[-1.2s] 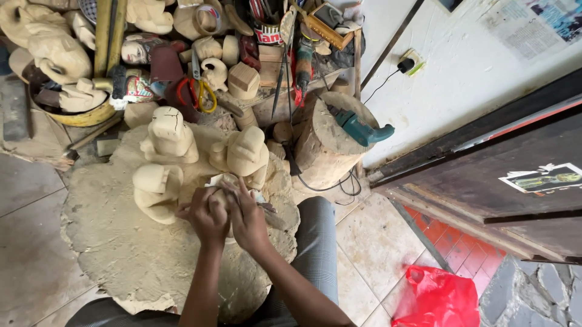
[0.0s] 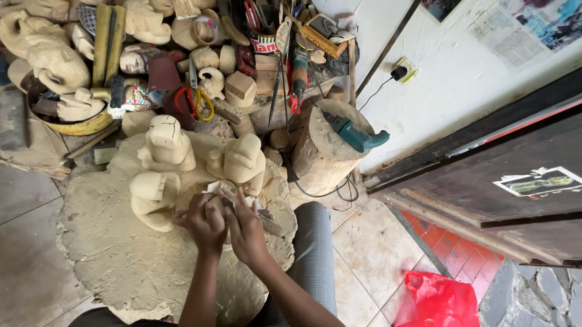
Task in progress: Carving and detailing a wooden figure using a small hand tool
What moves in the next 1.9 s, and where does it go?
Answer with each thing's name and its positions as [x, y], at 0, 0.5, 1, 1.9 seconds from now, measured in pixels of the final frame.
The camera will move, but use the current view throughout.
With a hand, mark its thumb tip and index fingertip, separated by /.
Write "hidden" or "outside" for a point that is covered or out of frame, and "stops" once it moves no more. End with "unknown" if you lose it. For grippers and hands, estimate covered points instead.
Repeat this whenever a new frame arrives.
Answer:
small flat brown hand tool: [228, 194] [231, 199] [231, 199] [259, 221]
left hand: [212, 204]/[218, 197] [211, 204]/[217, 198] [210, 204]/[216, 198] [234, 210]/[219, 196]
right hand: [228, 209]/[221, 193] [229, 212]/[224, 198] [230, 213]/[223, 197] [260, 217]/[251, 212]

